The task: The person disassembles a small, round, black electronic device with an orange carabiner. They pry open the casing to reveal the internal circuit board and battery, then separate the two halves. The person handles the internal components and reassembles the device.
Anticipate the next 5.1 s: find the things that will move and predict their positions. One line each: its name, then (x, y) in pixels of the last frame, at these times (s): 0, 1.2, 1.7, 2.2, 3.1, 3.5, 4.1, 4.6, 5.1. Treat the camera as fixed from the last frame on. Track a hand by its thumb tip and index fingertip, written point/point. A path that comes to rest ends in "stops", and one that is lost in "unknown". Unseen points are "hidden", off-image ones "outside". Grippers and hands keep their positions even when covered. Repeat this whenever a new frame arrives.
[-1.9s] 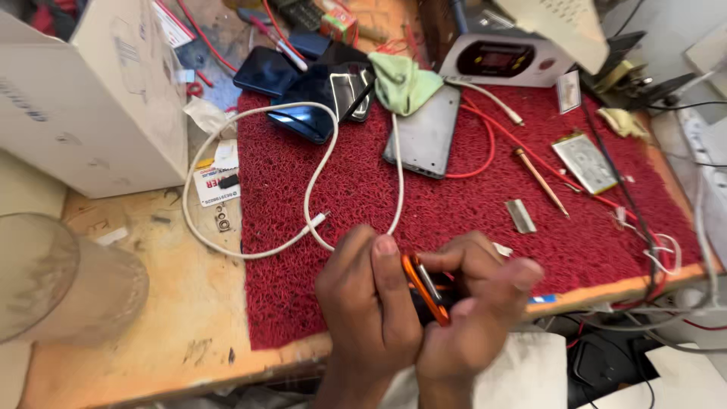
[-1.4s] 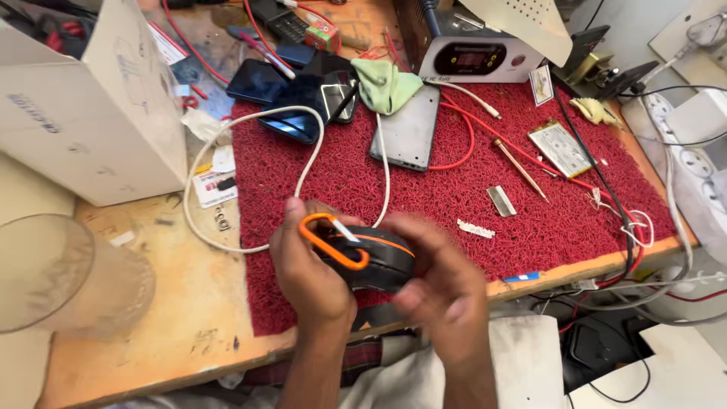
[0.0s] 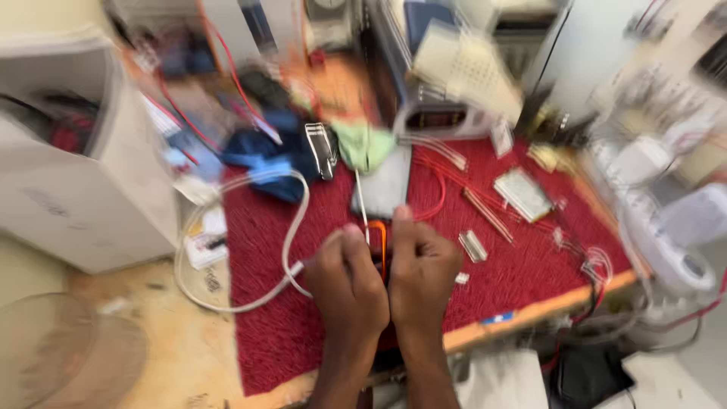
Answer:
round black speaker with orange carabiner: (381, 264) (415, 397) (412, 305) (408, 287) (433, 327) (416, 342) (402, 345) (420, 346) (440, 372)
left hand: (350, 240)/(364, 265) (248, 315)/(218, 288) (433, 339)/(404, 276) (414, 319)/(395, 264) (445, 394)/(409, 275) (394, 371)/(404, 294) (333, 354)/(403, 315) (354, 351)/(411, 324) (442, 395)/(408, 351)
right hand: (411, 215)/(406, 261) (490, 269)/(425, 323) (456, 231)/(422, 254) (421, 302)/(412, 255) (478, 289)/(432, 285) (473, 317)/(418, 303) (425, 395)/(460, 319) (436, 403)/(480, 331) (426, 381)/(440, 347)

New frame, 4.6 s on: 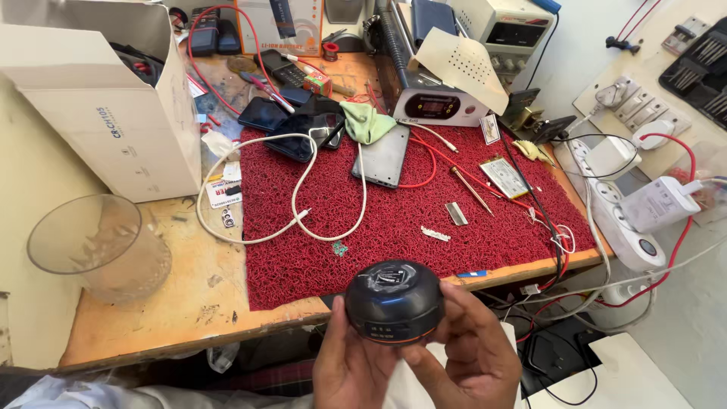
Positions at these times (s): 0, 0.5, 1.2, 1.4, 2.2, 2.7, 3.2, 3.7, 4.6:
round black speaker with orange carabiner: (393, 301) (408, 317) (426, 339) (425, 352) (431, 376) (433, 383) (432, 384) (427, 377) (418, 347)
left hand: (334, 306)/(386, 286) (408, 336)/(381, 299) (370, 334)/(369, 332) (363, 344)/(367, 346) (371, 372)/(371, 375) (378, 381)/(375, 383) (378, 406)/(373, 400) (359, 349)/(366, 358) (364, 321)/(402, 311)
right hand: (404, 348)/(445, 285) (396, 330)/(409, 294) (394, 370)/(420, 312) (400, 389)/(425, 324) outside/(432, 343) (436, 403)/(433, 346) (458, 407)/(435, 360) (410, 398)/(425, 330) (424, 401)/(446, 325)

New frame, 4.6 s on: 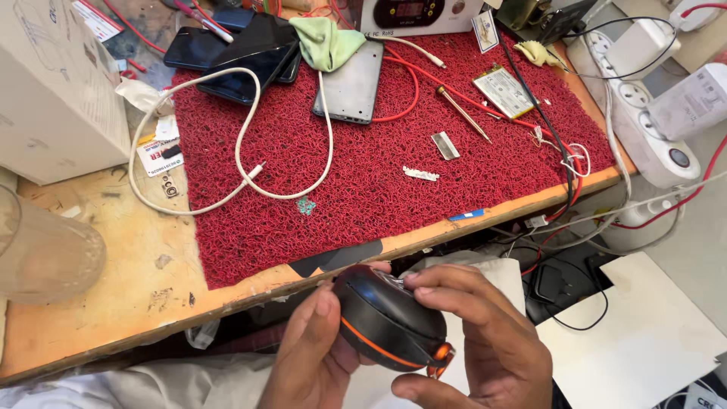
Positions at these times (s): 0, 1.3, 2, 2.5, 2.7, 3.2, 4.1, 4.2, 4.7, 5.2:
round black speaker with orange carabiner: (389, 318) (386, 338) (395, 329) (395, 318) (386, 296) (353, 206) (342, 184) (343, 183) (346, 196) (355, 191)
left hand: (317, 295)/(372, 270) (376, 305)/(400, 309) (359, 279)/(412, 314) (360, 279)/(405, 282) (423, 347)/(375, 249) (378, 225)/(348, 167) (361, 197)/(332, 155) (359, 200)/(331, 158) (367, 216)/(339, 160) (348, 202)/(348, 142)
right hand: (397, 387)/(420, 293) (446, 316)/(441, 341) (475, 282)/(446, 292) (474, 272)/(444, 289) (470, 268)/(436, 287) (383, 122)/(366, 116) (399, 118)/(351, 140) (399, 115)/(342, 148) (408, 124)/(341, 145) (421, 103)/(381, 106)

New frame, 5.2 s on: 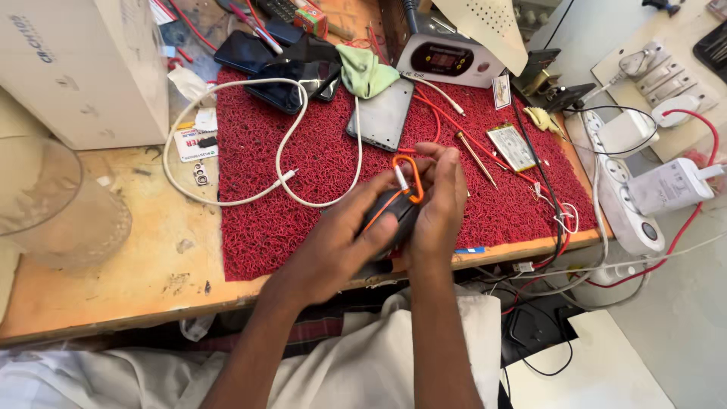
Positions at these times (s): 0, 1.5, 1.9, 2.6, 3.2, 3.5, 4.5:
round black speaker with orange carabiner: (392, 218) (373, 206) (368, 206) (367, 204) (379, 200) (385, 205) (383, 223)
left hand: (391, 228)/(393, 175) (397, 163)/(405, 181) (393, 167)/(395, 188) (384, 168)/(378, 192) (380, 161)/(389, 181) (388, 171)/(391, 191) (373, 229)/(396, 192)
right hand: (462, 153)/(422, 148) (400, 202)/(386, 195) (391, 190)/(381, 195) (395, 210)/(382, 201) (344, 232)/(396, 181) (345, 235)/(405, 207) (400, 254)/(413, 238)

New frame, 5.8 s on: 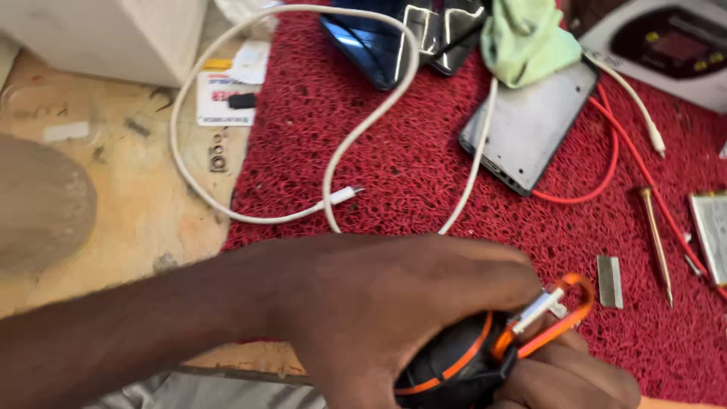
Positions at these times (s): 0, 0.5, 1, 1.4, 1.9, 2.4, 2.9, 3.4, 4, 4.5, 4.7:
round black speaker with orange carabiner: (454, 361) (404, 322) (414, 306) (403, 302) (402, 299) (410, 294) (419, 287) (422, 284) (425, 286) (422, 289) (419, 292)
round black speaker cover with battery: hidden (500, 311) (525, 311) (516, 312) (517, 311) (514, 310) (517, 312) stops
left hand: outside/(512, 334) (405, 316)/(471, 263) (401, 277)/(460, 230) (413, 201)/(453, 111) (443, 205)/(464, 122) (457, 209)/(474, 127) (455, 199)/(476, 114) (455, 203)/(477, 123) (457, 202)/(482, 122) (463, 206)/(485, 127) (465, 211)/(487, 131)
right hand: (494, 378)/(511, 368) (443, 345)/(517, 358) (467, 341)/(559, 318) (451, 332)/(564, 304) (453, 325)/(586, 298) (452, 325)/(585, 274) (457, 357)/(623, 297) (465, 357)/(625, 301) (471, 348)/(634, 294) (470, 351)/(627, 297) (467, 351)/(624, 299)

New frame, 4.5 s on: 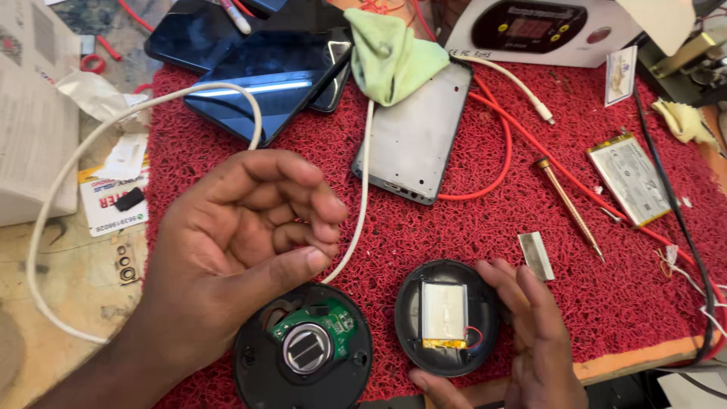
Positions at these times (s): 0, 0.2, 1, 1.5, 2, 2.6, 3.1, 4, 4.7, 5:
round black speaker with orange carabiner: (302, 352) (299, 357) (267, 376) (267, 381) (267, 381) (271, 360) (317, 342) (325, 341) (317, 337) (305, 333)
round black speaker cover with battery: (448, 318) (447, 321) (450, 319) (448, 310) (430, 323) (410, 304) (441, 306) (454, 307) (442, 298) (426, 294)
left hand: (318, 258)/(314, 178) (320, 263)/(316, 182) (298, 262)/(299, 187) (249, 246)/(271, 182) (139, 398)/(186, 344) (263, 356)/(254, 318) (281, 314)/(267, 299) (277, 320)/(261, 302) (280, 313)/(265, 298) (277, 306)/(278, 282)
right hand: (417, 370)/(526, 275) (416, 370)/(525, 278) (423, 355)/(507, 279) (415, 347)/(505, 279) (399, 385)/(451, 304) (350, 379)/(378, 319) (384, 348)/(382, 335) (412, 346)/(410, 331) (379, 335)/(371, 324) (363, 319)/(349, 305)

